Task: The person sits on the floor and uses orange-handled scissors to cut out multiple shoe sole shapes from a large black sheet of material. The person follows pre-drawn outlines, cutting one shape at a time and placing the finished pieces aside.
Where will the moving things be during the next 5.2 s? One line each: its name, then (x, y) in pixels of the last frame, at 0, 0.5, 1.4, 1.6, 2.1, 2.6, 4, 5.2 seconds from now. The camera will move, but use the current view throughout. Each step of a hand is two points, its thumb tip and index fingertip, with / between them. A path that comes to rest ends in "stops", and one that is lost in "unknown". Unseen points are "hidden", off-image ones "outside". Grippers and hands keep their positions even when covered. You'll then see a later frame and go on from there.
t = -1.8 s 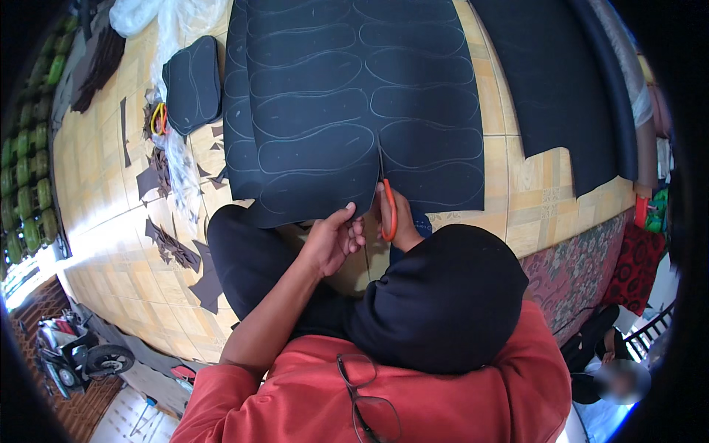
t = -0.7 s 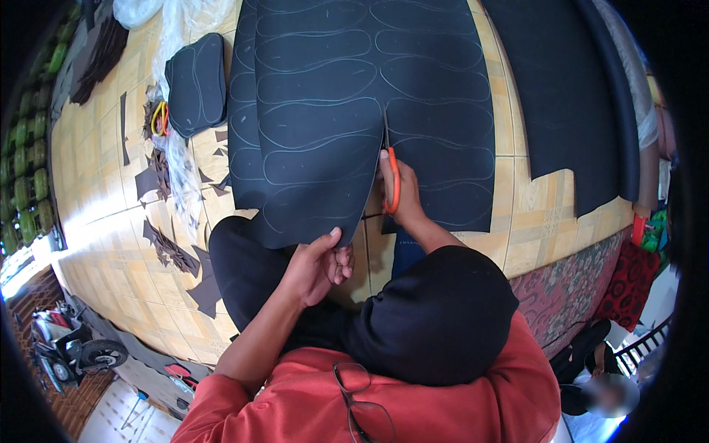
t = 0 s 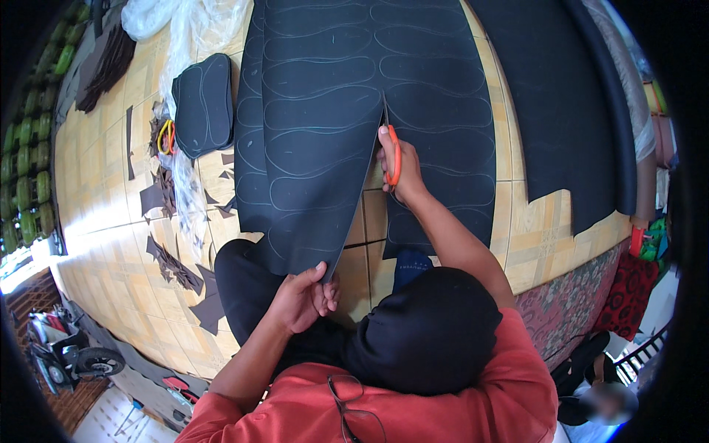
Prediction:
orange-handled scissors: (391, 140) (387, 106) (384, 86) (385, 90) (382, 74) (382, 48) (378, 44) (373, 6)
left hand: (318, 261)/(326, 288) (323, 271)/(333, 294) (326, 69)/(311, 50) (319, 63)/(300, 47) (317, 67)/(301, 50) unknown
right hand: (384, 126)/(381, 157) (380, 95)/(382, 128) (378, 75)/(381, 103) (379, 81)/(379, 107) (375, 66)/(378, 88) (375, 43)/(380, 65) (371, 40)/(372, 54) (365, 2)/(369, 14)

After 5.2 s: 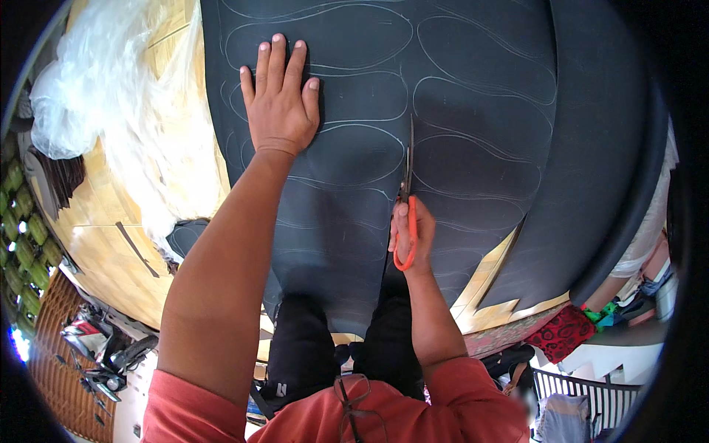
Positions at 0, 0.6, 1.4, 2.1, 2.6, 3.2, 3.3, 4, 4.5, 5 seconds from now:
orange-handled scissors: (408, 204) (416, 160) (422, 112) (424, 53) (426, 3) outside outside outside hidden hidden
left hand: (310, 77)/(303, 42) (312, 81)/(302, 46) (314, 85)/(300, 48) (318, 90)/(299, 52) (319, 93)/(301, 55) unknown
right hand: (398, 202)/(397, 219) (406, 155)/(404, 181) (411, 104)/(407, 132) (410, 39)/(409, 77) outside/(416, 32) outside outside unknown

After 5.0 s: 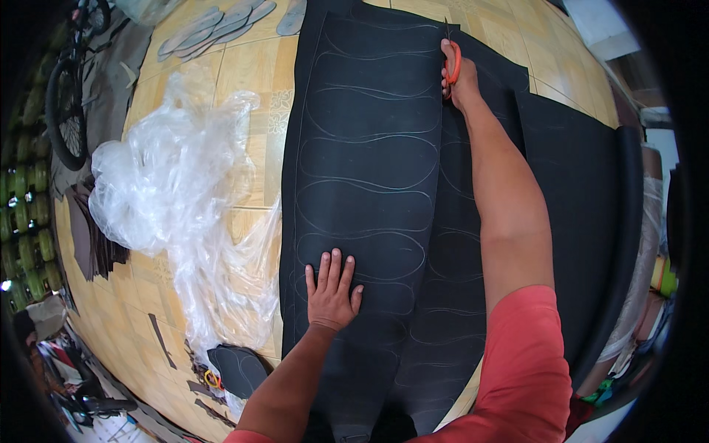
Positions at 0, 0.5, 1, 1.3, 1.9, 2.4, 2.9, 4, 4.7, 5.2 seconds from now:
orange-handled scissors: (452, 52) (480, 126) (423, 371) (419, 367) (430, 377) outside (480, 403) (491, 432) (435, 437) (443, 435)
partly rolled black sheet: (583, 235) (583, 235) (583, 235) (583, 235) (583, 235) (583, 235) (583, 235) (549, 361) (502, 401) (491, 402)
left hand: (358, 288)/(350, 258) (356, 285)/(347, 256) (354, 278)/(344, 249) (341, 293)/(334, 267) unknown
right hand: (444, 42)/(444, 67) (463, 125)/(479, 133) (415, 373)/(432, 369) (412, 371)/(429, 363) (427, 383)/(440, 374) outside (474, 403)/(475, 404) (486, 428)/(487, 428) (425, 441)/(428, 439) (437, 439)/(435, 436)

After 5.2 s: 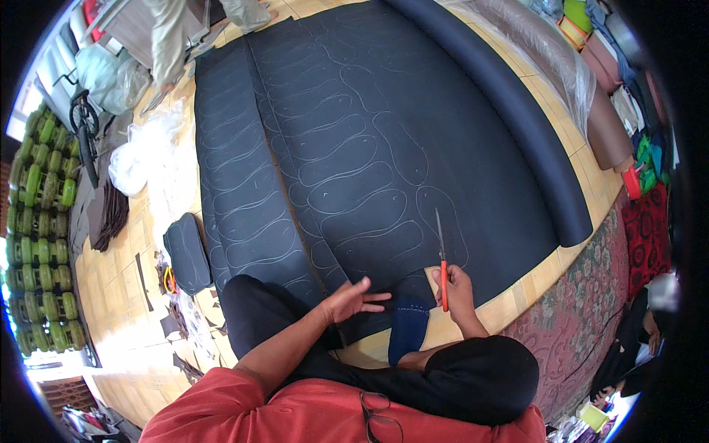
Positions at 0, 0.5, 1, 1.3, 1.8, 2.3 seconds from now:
orange-handled scissors: (443, 266) (453, 273) (452, 313) (449, 294) (446, 283) (444, 271)
partly rolled black sheet: (421, 150) (424, 178) (437, 207) (435, 205) (434, 202) (433, 198)
left hand: (368, 278)/(379, 273) (413, 266)/(418, 275) (409, 269)/(416, 277) stops
right hand: (435, 273)/(438, 278) (446, 276)/(445, 285) (451, 314)/(447, 330) (448, 293)/(441, 312) (445, 282)/(443, 303) (442, 266)/(439, 289)

